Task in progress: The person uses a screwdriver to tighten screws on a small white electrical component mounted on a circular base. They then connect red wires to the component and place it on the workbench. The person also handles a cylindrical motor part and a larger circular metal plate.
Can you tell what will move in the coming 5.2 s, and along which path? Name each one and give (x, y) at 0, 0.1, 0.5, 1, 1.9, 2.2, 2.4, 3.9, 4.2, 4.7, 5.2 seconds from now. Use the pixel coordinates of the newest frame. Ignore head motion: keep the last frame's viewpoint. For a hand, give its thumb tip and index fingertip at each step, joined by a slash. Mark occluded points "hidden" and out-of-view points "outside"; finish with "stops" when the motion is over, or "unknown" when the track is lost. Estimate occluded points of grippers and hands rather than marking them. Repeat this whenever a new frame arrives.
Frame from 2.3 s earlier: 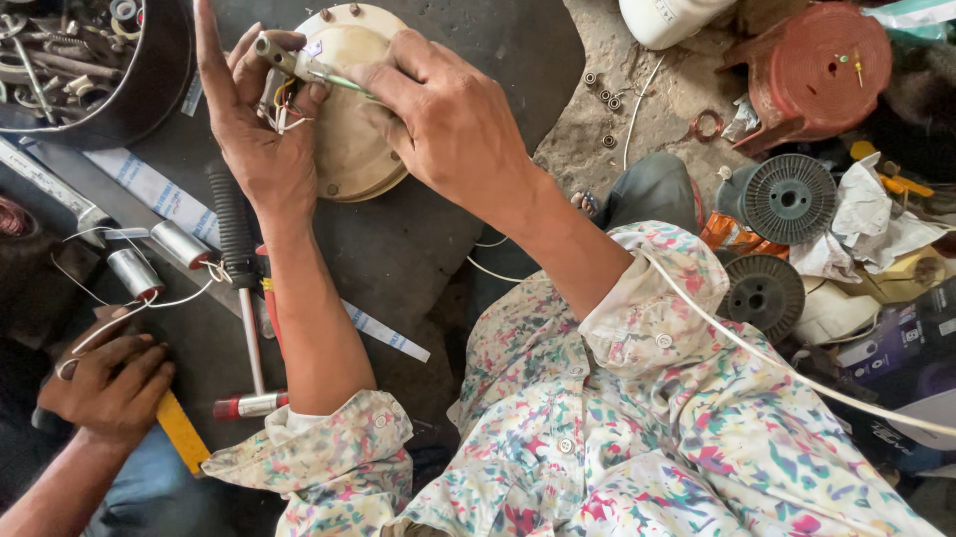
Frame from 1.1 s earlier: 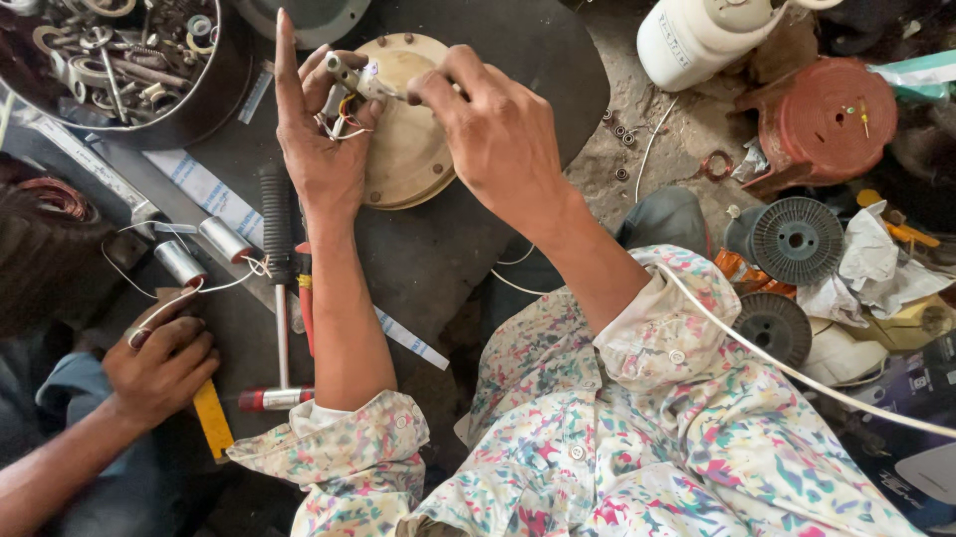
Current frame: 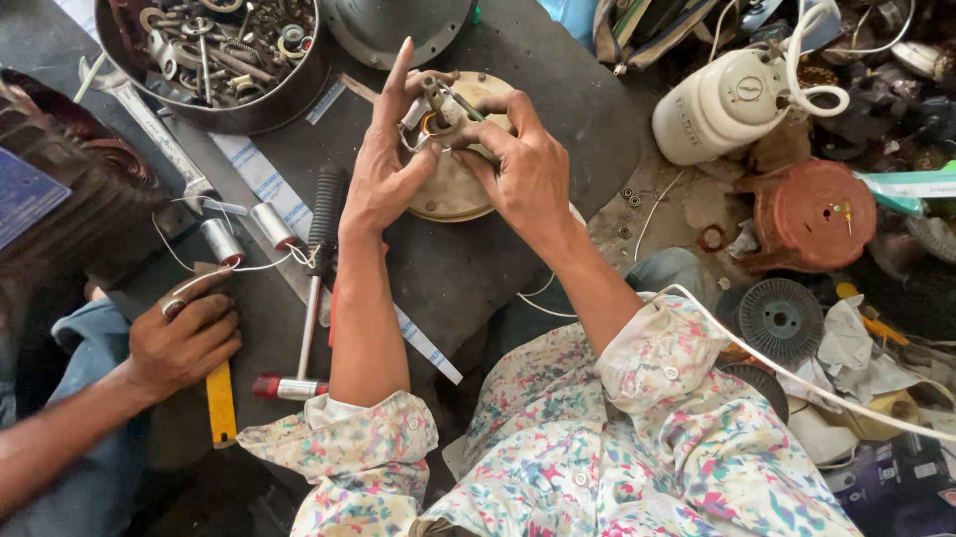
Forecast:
green-handled screwdriver: (472, 112) (534, 111) (563, 144) (567, 145) (564, 165) (581, 148) (587, 134) (551, 125) (498, 137) (510, 123) (535, 194)
round beige fan motor with shaft and white connector: (456, 148) (515, 146) (540, 187) (538, 208) (520, 241) (533, 229) (540, 217) (502, 199) (481, 203) (476, 196) (479, 192)
left hand: (431, 156)/(405, 50) (487, 152)/(466, 51) (517, 187)/(497, 90) (530, 187)/(498, 99) (499, 213)/(466, 134) (518, 195)/(478, 123) (524, 182)/(486, 112) (498, 168)/(438, 84) (471, 175)/(414, 91) (464, 167)/(404, 77) (452, 164)/(401, 87)
right hand: (455, 152)/(461, 135) (513, 153)/(521, 134) (536, 182)/(541, 169) (548, 177)/(556, 163) (544, 203)/(543, 178) (559, 190)/(555, 164) (566, 182)/(563, 155) (527, 162)/(527, 133) (482, 177)/(479, 159) (488, 159)/(490, 138) (531, 199)/(527, 176)

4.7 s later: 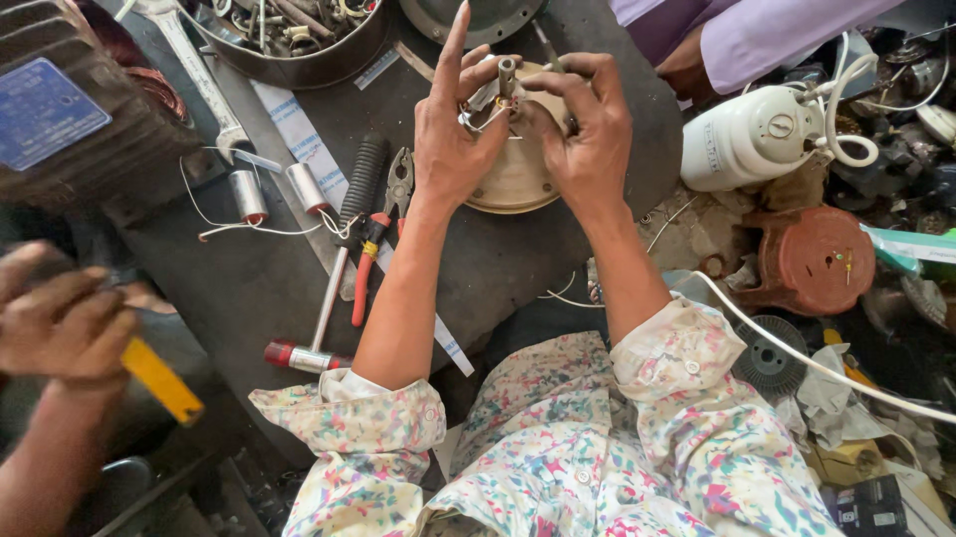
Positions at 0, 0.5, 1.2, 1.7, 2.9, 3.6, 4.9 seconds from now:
green-handled screwdriver: (556, 66) (569, 138) (553, 137) (537, 129) (506, 117) (525, 115) (562, 116)
round beige fan motor with shaft and white connector: (511, 137) (511, 137) (498, 134) (486, 139) (478, 136) (492, 138) (528, 135)
left hand: (500, 110)/(461, 6) (489, 106)/(455, 18) (475, 108)/(439, 19) (465, 109)/(427, 23) (457, 109)/(419, 15) (471, 111)/(437, 9) (509, 102)/(473, 9)
right hand: (528, 101)/(535, 77) (564, 144)/(565, 118) (550, 143)/(547, 119) (526, 134)/(532, 114) (512, 135)/(512, 117) (530, 119)/(525, 99) (579, 138)/(563, 105)

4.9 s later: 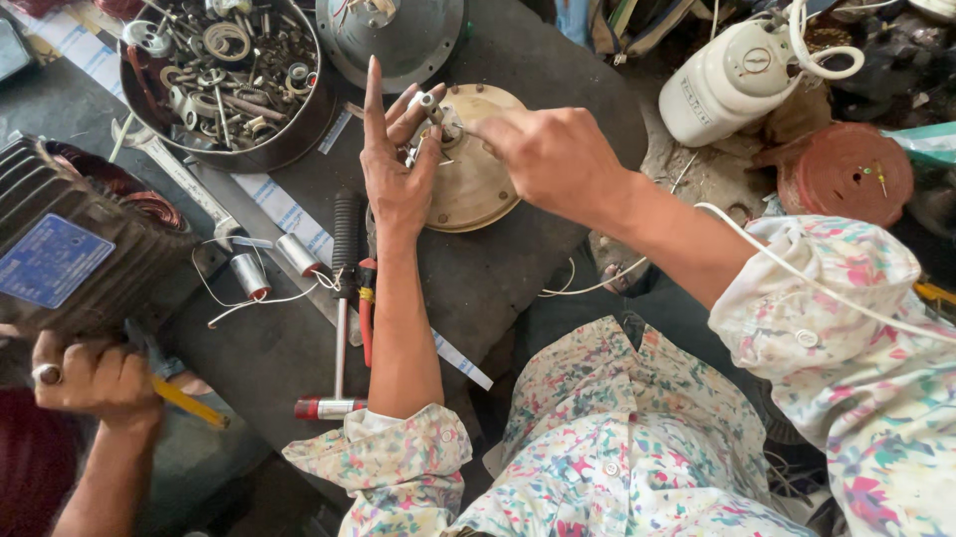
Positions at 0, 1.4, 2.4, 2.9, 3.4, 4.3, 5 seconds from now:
green-handled screwdriver: (478, 134) (504, 115) (517, 87) (517, 79) (519, 80) (517, 70) (525, 76)
round beige fan motor with shaft and white connector: (460, 158) (484, 139) (485, 129) (481, 133) (481, 136) (475, 140) (475, 143)
left hand: (434, 132)/(373, 62) (456, 114)/(395, 41) (487, 127)/(427, 27) (476, 134)/(444, 49) (478, 135)/(444, 51) (459, 136)/(449, 57) (450, 125)/(446, 50)
right hand: (500, 150)/(476, 124) (511, 114)/(494, 103) (495, 121)/(500, 113) (489, 120)/(494, 109) (489, 126)/(494, 119) (493, 124)/(480, 83) (487, 108)/(483, 82)

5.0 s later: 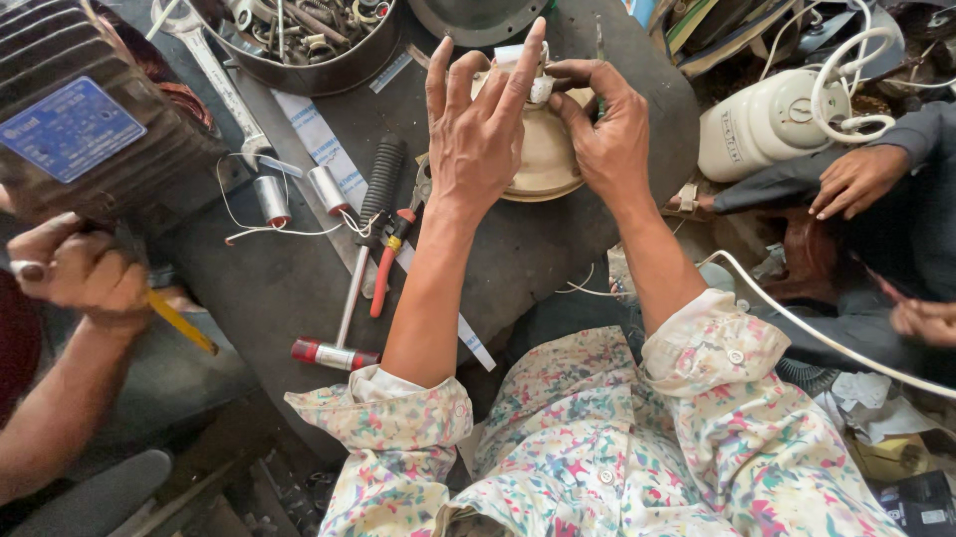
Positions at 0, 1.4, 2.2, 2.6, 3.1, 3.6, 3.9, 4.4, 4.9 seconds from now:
green-handled screwdriver: (600, 72) (609, 79) (604, 74) (611, 146) (591, 166) (582, 172) (579, 170) (560, 157) (556, 144)
round beige fan motor with shaft and white connector: (532, 130) (529, 130) (524, 127) (531, 130) (533, 143) stops
left hand: (510, 104)/(535, 24) (525, 96)/(535, 25) (527, 96)/(527, 22) (520, 102)/(509, 19) (506, 118)/(478, 42) (504, 124)/(480, 47) (509, 127)/(484, 50) (510, 131)/(484, 48) (506, 129)/(476, 52)
right hand: (552, 96)/(555, 68) (559, 97)/(563, 73) (555, 89)/(557, 64) (607, 153)/(603, 114) (583, 178)/(583, 160) (574, 183)/(577, 165) (572, 182)/(574, 164) (563, 189)/(560, 151) (561, 184)/(561, 150)

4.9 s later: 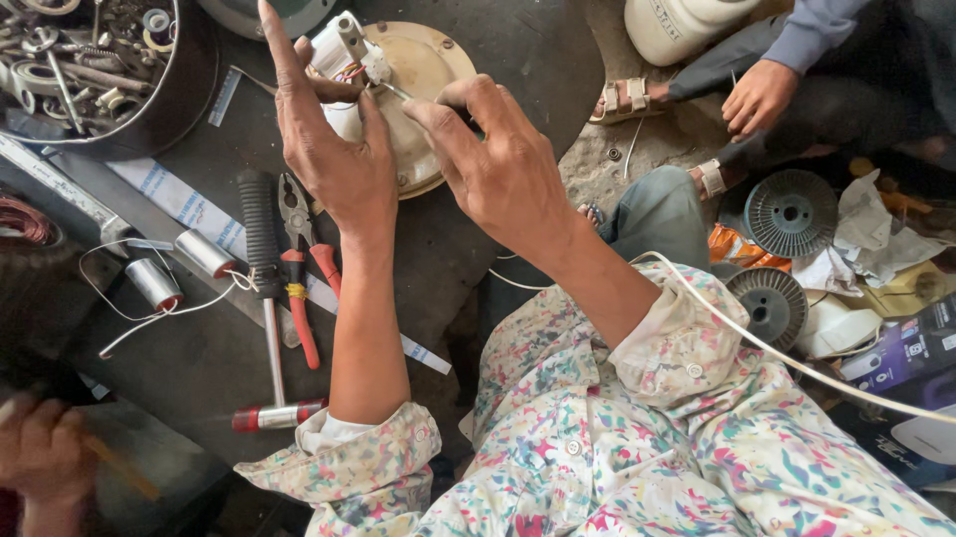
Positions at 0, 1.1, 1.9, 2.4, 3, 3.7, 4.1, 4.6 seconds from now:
round beige fan motor with shaft and white connector: (396, 112) (380, 112) stops
left hand: (365, 98)/(265, 23) (350, 98)/(241, 23) (347, 91)/(241, 27) (347, 91)/(240, 26) (346, 92)/(241, 33) (348, 85)/(256, 11) stops
right hand: (439, 141)/(416, 105) (415, 140)/(402, 125) (426, 141)/(395, 136) (414, 143)/(399, 136) (419, 138)/(396, 135) (429, 134)/(399, 128) (428, 137)/(411, 120) (425, 118)/(419, 84)

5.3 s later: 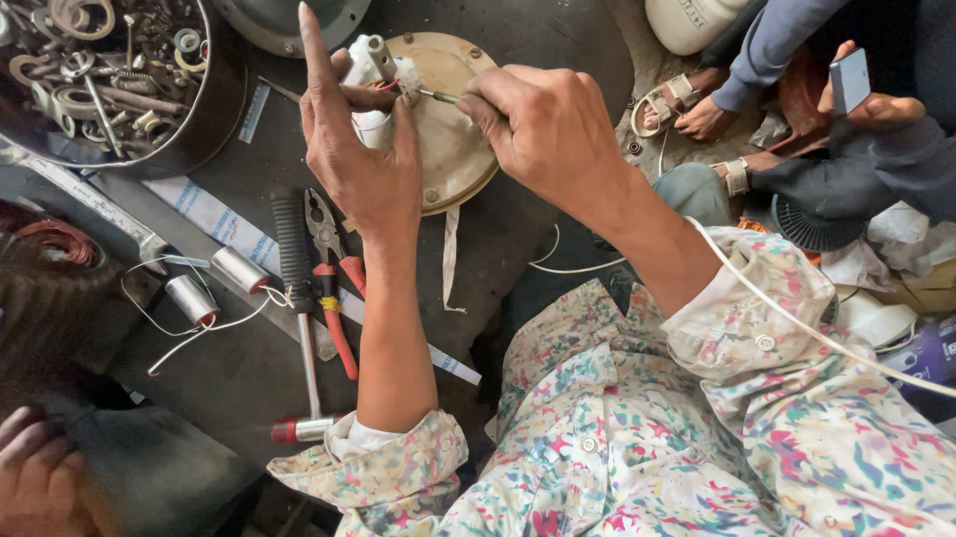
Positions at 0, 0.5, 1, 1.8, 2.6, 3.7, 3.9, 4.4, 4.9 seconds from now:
green-handled screwdriver: (454, 98) (466, 107) (446, 100) (455, 90) (488, 89) (387, 64) (417, 37) (454, 28) (457, 52)
left hand: (402, 98)/(308, 31) (403, 102)/(311, 36) (400, 99)/(304, 27) (397, 94)/(292, 9) (407, 81)/outside (398, 106)/(299, 5) (410, 105)/outside (424, 91)/outside (421, 93)/outside
right hand: (461, 105)/(471, 94) (465, 119)/(468, 95) (467, 119)/(450, 85) (457, 94)/(439, 72) (499, 95)/(480, 69) (390, 93)/(366, 81) (414, 86)/(408, 67) (439, 81)/(439, 60) (447, 73)/(455, 71)

